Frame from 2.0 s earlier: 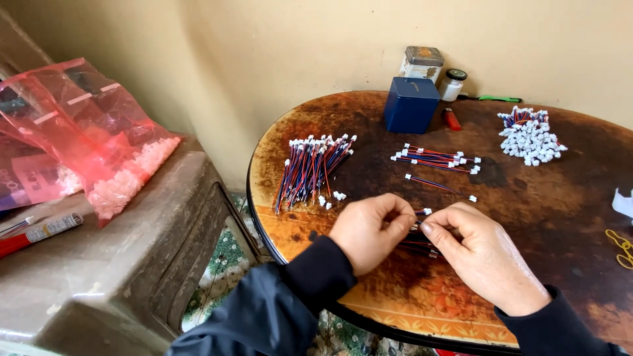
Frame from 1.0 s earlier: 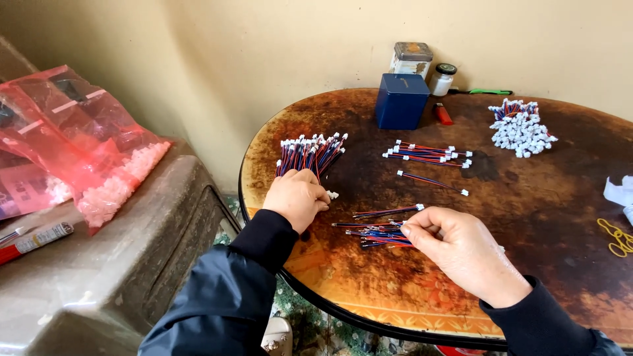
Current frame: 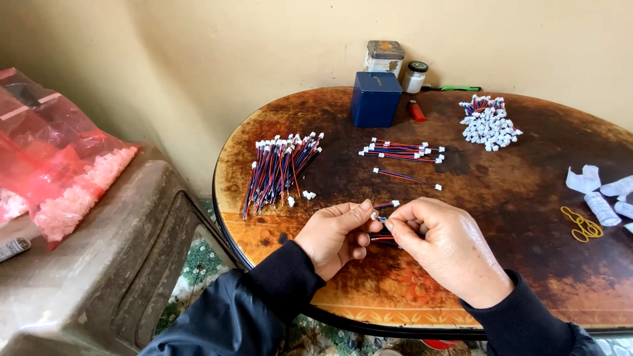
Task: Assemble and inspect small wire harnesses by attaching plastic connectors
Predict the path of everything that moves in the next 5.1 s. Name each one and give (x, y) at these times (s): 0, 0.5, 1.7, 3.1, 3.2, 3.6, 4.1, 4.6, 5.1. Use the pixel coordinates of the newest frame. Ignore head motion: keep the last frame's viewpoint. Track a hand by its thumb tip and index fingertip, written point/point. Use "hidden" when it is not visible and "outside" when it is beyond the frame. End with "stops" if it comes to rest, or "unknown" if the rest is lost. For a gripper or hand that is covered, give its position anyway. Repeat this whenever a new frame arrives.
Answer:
left hand: (370, 204)/(371, 217) (371, 205)/(370, 219) (372, 207)/(373, 221) (378, 209)/(376, 220) (377, 209)/(376, 218) (382, 220)/(382, 225) stops

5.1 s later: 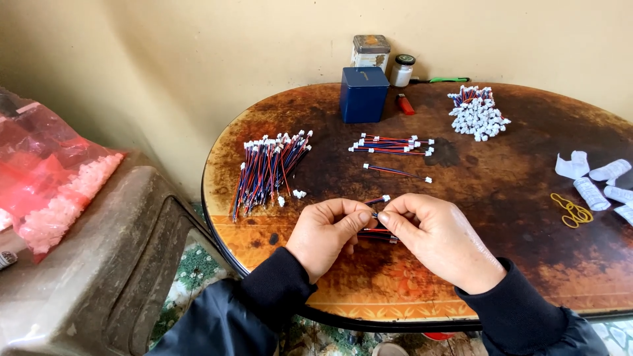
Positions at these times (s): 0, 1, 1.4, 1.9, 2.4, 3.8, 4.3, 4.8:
left hand: (372, 212)/(372, 216) (361, 203)/(367, 209) (362, 205)/(368, 211) (363, 205)/(368, 211) (365, 210)/(367, 215) (373, 217)/(374, 219) (362, 209)/(366, 213) (358, 212)/(358, 202)

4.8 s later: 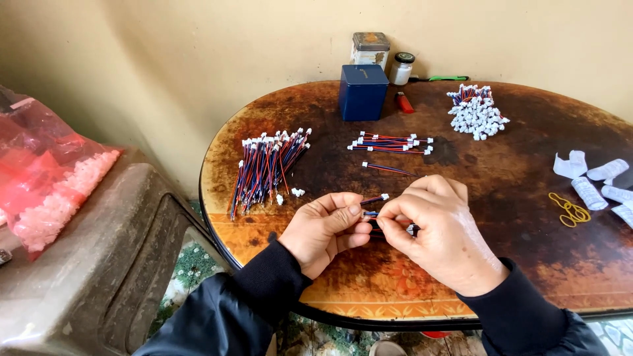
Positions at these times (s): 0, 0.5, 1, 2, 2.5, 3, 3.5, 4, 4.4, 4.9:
red, blue and black wire harness: (374, 215) (375, 213) (376, 212) (368, 176) (382, 180) stops
red, blue and black wire harness: (372, 200) (372, 200) (372, 200) (372, 200) (364, 204) (373, 190) (378, 211) (380, 218) (380, 209) (361, 219)
left hand: (358, 212)/(358, 202) (357, 213)/(359, 202) (360, 211)/(360, 202) (359, 223)/(352, 216) (355, 232)/(354, 227) (356, 206)/(349, 175) (353, 213)/(353, 221) (374, 223)/(375, 215) (346, 214)/(350, 221) (353, 218)/(357, 224)
right hand: (385, 220)/(388, 229) (385, 215)/(389, 224) (381, 212)/(389, 224) (376, 179)/(377, 174) (384, 204)/(386, 199) (394, 198)/(394, 192) (397, 221)/(400, 208) (386, 229)/(387, 211) (407, 218)/(408, 201) (366, 220)/(368, 214)

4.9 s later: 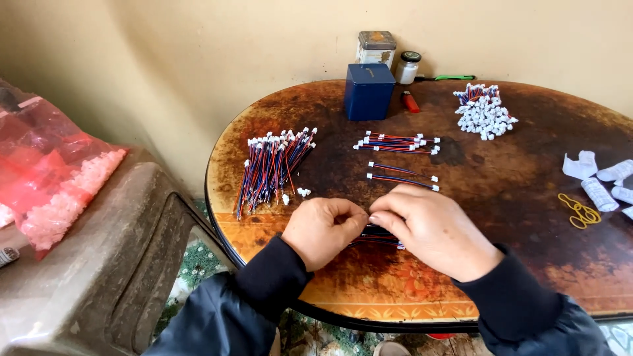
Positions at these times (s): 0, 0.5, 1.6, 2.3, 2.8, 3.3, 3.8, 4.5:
red, blue and black wire harness: (369, 219) (369, 210) (370, 202) (372, 202) (375, 206) (384, 222) (395, 241) (392, 228)
small white plastic connector: (286, 199) (286, 199) (286, 199) (286, 199) hidden hidden hidden (377, 222)
left hand: (360, 218)/(363, 223) (359, 210)/(360, 210) (359, 200)/(363, 205) (353, 198)/(353, 197) (293, 202)/(291, 195) (303, 195)/(299, 192) (360, 210)/(356, 208) (369, 223)/(379, 216)
right hand: (373, 219)/(376, 213) (379, 211)/(378, 216) (383, 203)/(379, 215) (385, 208)/(387, 217) (383, 211)/(387, 224) (396, 244)/(402, 254) (401, 240)/(406, 247) (391, 227)/(395, 239)

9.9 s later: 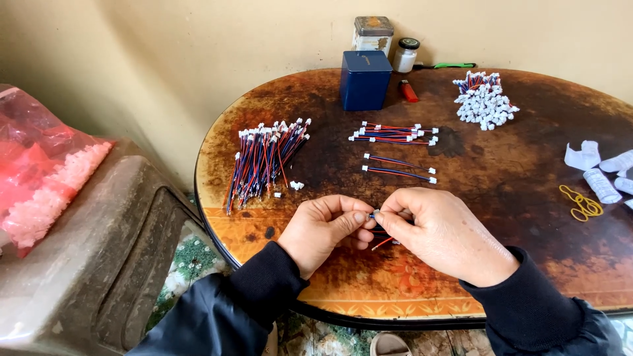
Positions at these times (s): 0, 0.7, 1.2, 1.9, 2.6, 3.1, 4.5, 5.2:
red, blue and black wire harness: (374, 216) (364, 201) (367, 211) (369, 213) (370, 211) (364, 207) (394, 163) (394, 163)
red, blue and black wire harness: hidden hidden hidden hidden hidden hidden (366, 224) (374, 214)
left hand: (364, 215)/(370, 213) (353, 201)/(360, 199) (353, 206)/(354, 200) (353, 211)/(353, 200) (354, 211)/(353, 198) (354, 205)/(352, 192) (354, 234)/(351, 225) (367, 213)/(367, 204)
right hand: (380, 217)/(385, 228) (376, 209)/(370, 212) (373, 217)/(377, 219) (383, 215)/(387, 223) (385, 213)/(387, 220) (371, 207)/(379, 217) (373, 218)/(376, 216) (384, 211)/(377, 215)

